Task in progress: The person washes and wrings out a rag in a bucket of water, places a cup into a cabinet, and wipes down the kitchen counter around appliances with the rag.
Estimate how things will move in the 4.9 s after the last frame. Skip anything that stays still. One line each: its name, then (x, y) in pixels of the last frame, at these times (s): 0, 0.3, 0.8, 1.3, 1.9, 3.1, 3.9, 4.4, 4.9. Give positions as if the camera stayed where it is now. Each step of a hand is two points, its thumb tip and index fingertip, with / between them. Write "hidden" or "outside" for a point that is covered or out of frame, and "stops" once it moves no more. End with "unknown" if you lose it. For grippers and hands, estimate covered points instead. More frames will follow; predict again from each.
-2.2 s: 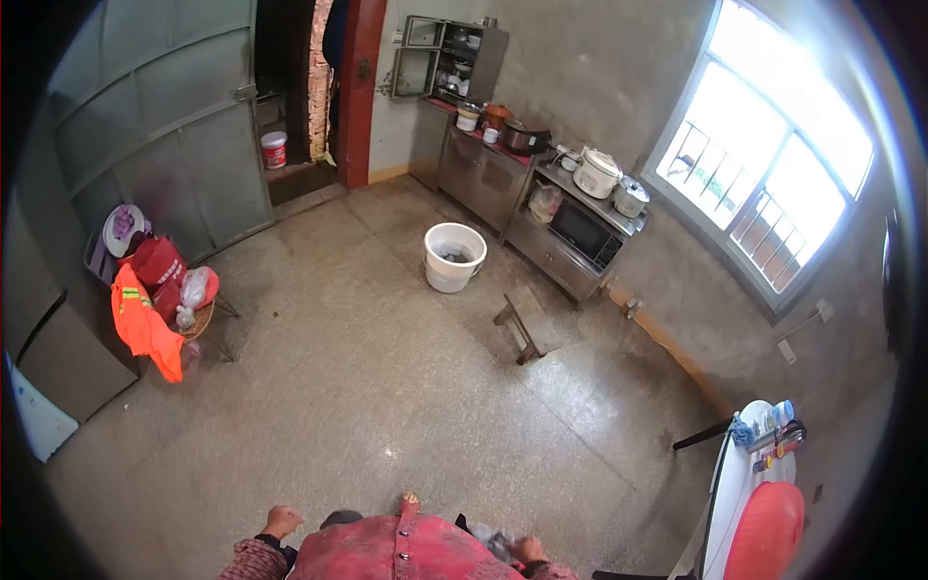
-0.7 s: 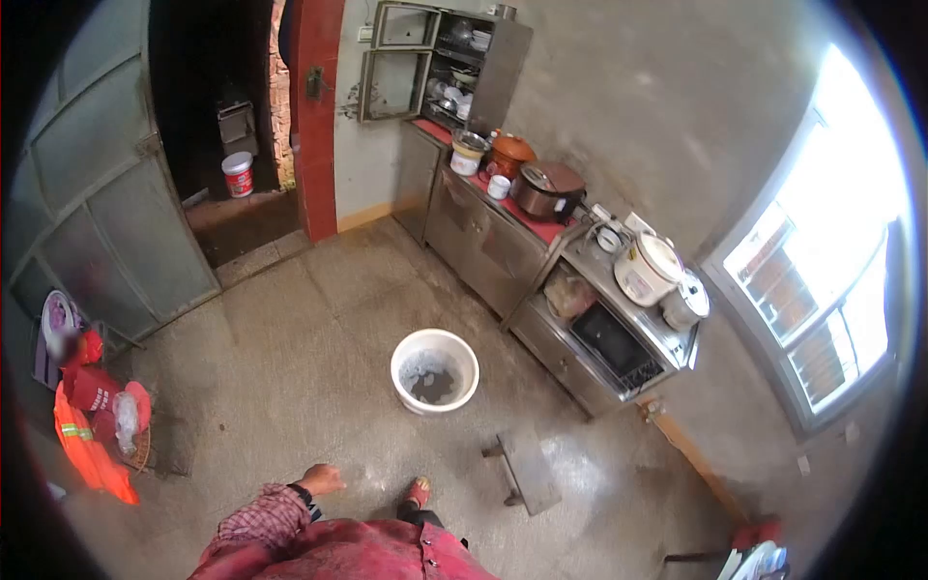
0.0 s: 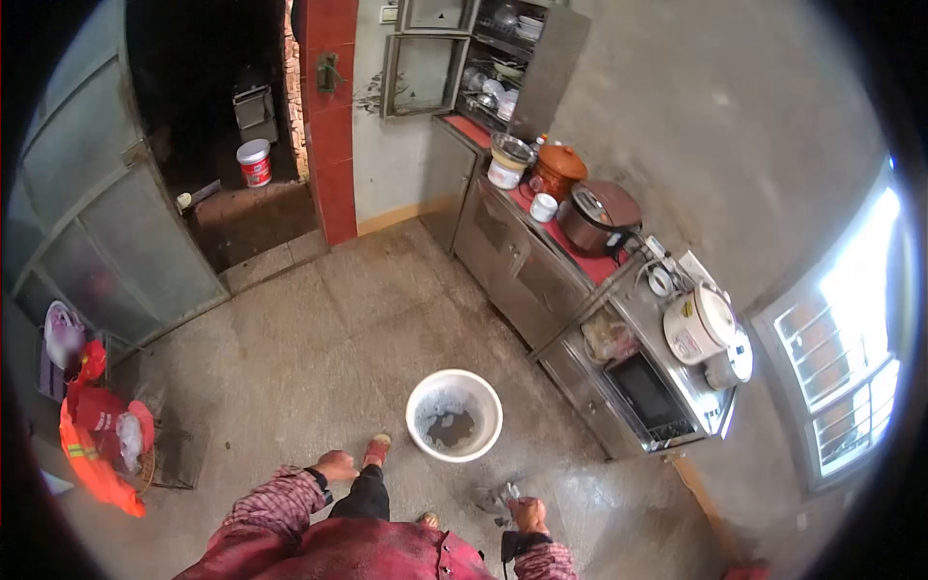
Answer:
gray rag: (500, 502) (485, 491) (480, 454) (466, 419) (457, 420) (447, 418) stops
left hand: (359, 472)/(350, 466) (378, 428)/(373, 424) (361, 439)/(352, 434) (420, 449)/(413, 449) (441, 431)/(436, 435) (444, 414)/(447, 417) (437, 417)/(434, 426) (444, 418)/(446, 421) (441, 412)/(434, 418)
right hand: (513, 500)/(523, 505) (491, 487)/(499, 494) (479, 454)/(490, 463) (478, 417)/(480, 425) (468, 421)/(467, 428) (454, 422)/(455, 422) (454, 425)/(456, 425) (457, 423)/(460, 425) (456, 433)/(457, 433)

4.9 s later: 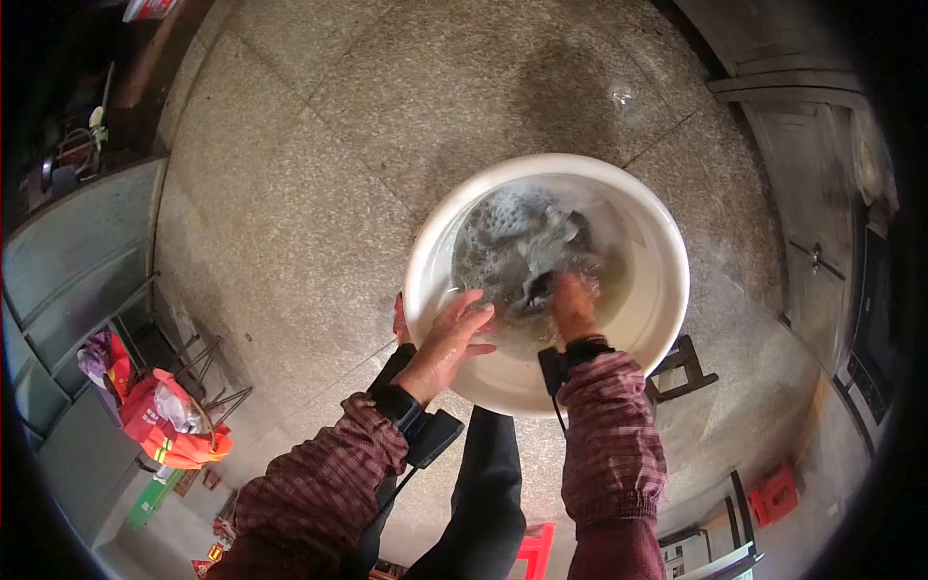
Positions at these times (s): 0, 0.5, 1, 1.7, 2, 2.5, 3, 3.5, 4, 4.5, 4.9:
gray rag: (531, 261) (500, 348) (518, 276) (520, 309) (530, 269) (511, 323) (525, 287) (518, 311) (529, 284) (526, 312) (539, 274)
left hand: (493, 307)/(487, 293) (512, 301)/(523, 295) (496, 308)/(492, 293) (508, 318)/(516, 308) (506, 322)/(501, 309) (511, 319)/(521, 306) (516, 305)/(497, 295) (509, 315)/(521, 308) (512, 295)/(513, 298) (520, 320)/(527, 307) (516, 328)/(513, 316)
right hand: (554, 285)/(555, 283) (509, 383)/(516, 369) (572, 271)/(579, 265) (558, 303)/(563, 302) (562, 284)/(572, 286) (532, 334)/(539, 334) (550, 305)/(559, 313) (550, 308)/(555, 309) (543, 304)/(553, 312) (564, 306)/(569, 306) (567, 282)/(576, 279)

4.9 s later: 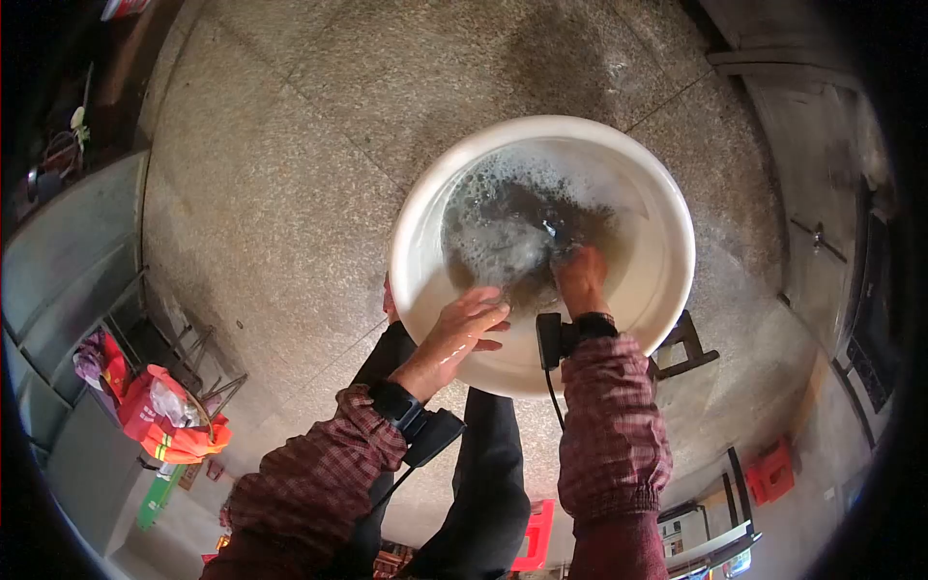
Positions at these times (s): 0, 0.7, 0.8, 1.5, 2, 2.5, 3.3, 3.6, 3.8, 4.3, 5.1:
gray rag: (534, 246) (532, 527) (527, 576) outside hidden outside hidden hidden hidden (586, 573) hidden
left hand: (511, 304)/(507, 291) (567, 478)/(585, 456) (572, 523)/(594, 501) outside unknown
right hand: (563, 255)/(572, 251) outside outside unknown

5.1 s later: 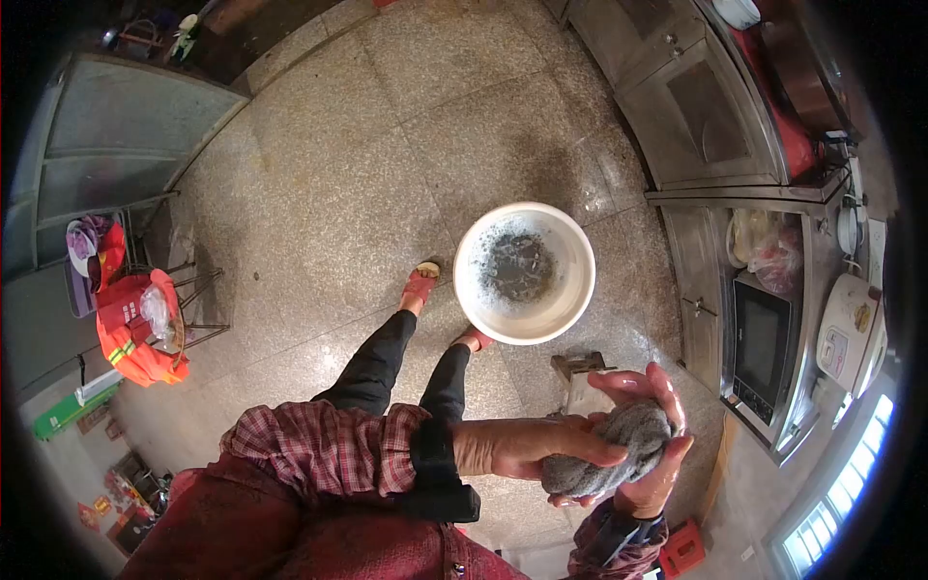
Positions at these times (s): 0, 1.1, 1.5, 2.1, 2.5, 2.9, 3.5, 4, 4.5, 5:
gray rag: (615, 447) (555, 337) (570, 388) (615, 448) (613, 434) (571, 366) (557, 371) (579, 463) outside outside
left hand: (627, 446)/(620, 465) (560, 355)/(555, 320) (569, 410)/(575, 358) (604, 406)/(639, 485) (619, 450)/(620, 444) (575, 390)/(568, 375) (569, 397)/(559, 351) (610, 484)/(602, 441) (639, 548)/outside outside
right hand: (700, 437)/(661, 363) (579, 311)/(577, 301) (605, 379)/(602, 355) (669, 446)/(662, 389) (636, 416)/(633, 376) (596, 352)/(593, 334) (590, 371)/(598, 348) (613, 472)/(625, 430) outside/(692, 555) outside/(737, 555)

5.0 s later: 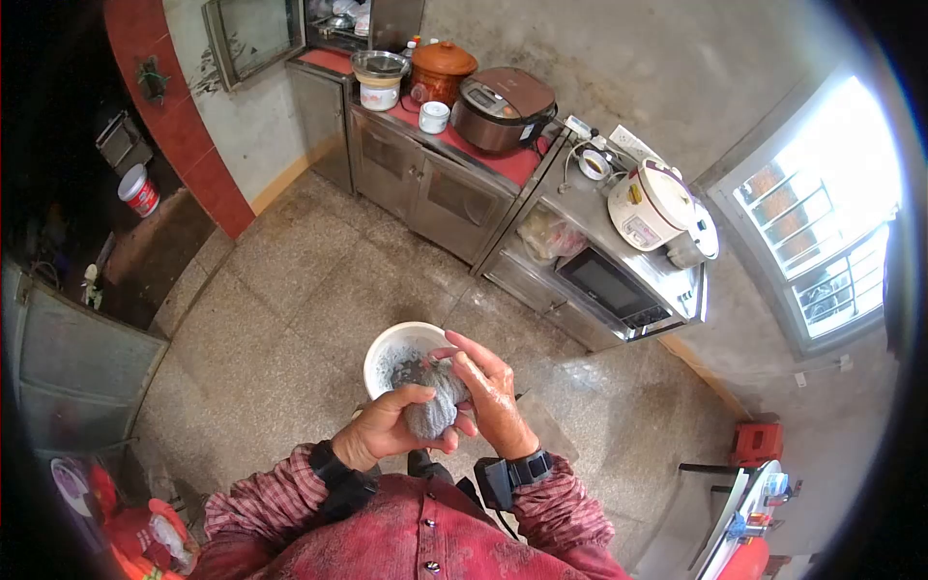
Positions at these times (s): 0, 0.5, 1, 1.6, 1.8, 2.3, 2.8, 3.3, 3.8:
gray rag: (432, 399) (453, 406) (432, 399) (434, 381) (441, 383) (447, 388) (450, 414) (454, 402) (442, 381)
left hand: (435, 389)/(469, 394) (458, 404)/(483, 402) (453, 413)/(458, 412) (454, 404)/(439, 385) (453, 403)/(443, 379) (441, 367)/(449, 368) (445, 405)/(475, 420) (470, 427)/(468, 423) (462, 394)/(448, 368)
right hand: (465, 355)/(456, 335) (486, 357)/(462, 342) (437, 361)/(426, 347) (435, 364)/(439, 352) (445, 372)/(453, 354) (477, 366)/(474, 346) (460, 403)/(457, 370) (449, 395)/(446, 384) (450, 363)/(450, 352)

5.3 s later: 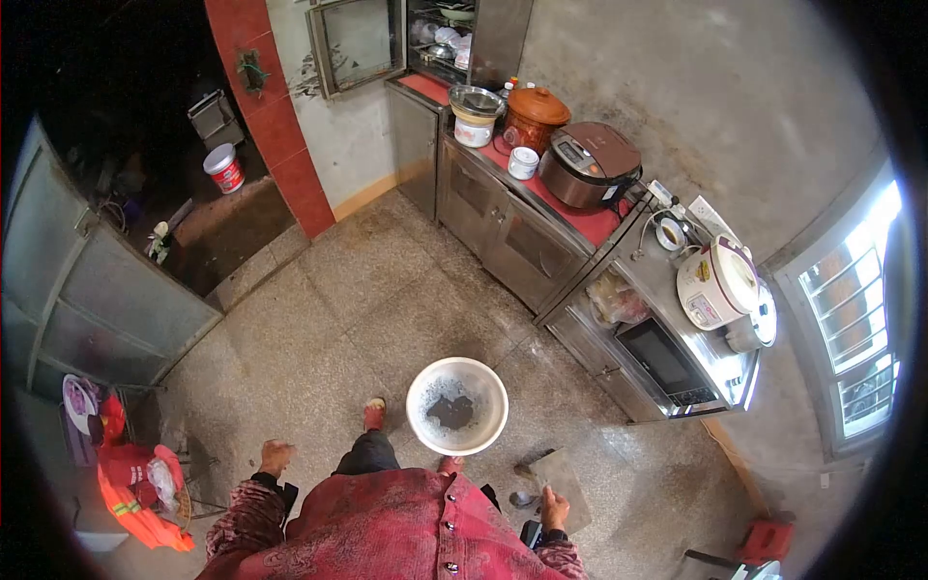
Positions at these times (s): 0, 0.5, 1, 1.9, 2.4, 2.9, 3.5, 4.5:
gray rag: (525, 500) (459, 481) (440, 448) (471, 213) (486, 184) (522, 199) (523, 191) hidden
left hand: (297, 444)/(295, 452) (260, 378)/(258, 386) (291, 305)/(290, 307) (472, 207)/(472, 199) (493, 176)/(498, 182) (527, 152)/(538, 135) (528, 166)/(548, 155) (523, 165)/(535, 161)
right hand: (551, 486)/(550, 492) (486, 464)/(490, 476) (468, 431)/(472, 443) (495, 214)/(492, 220) (499, 189)/(497, 195) (529, 197)/(535, 205) (525, 196)/(534, 197) (478, 234)/(476, 241)

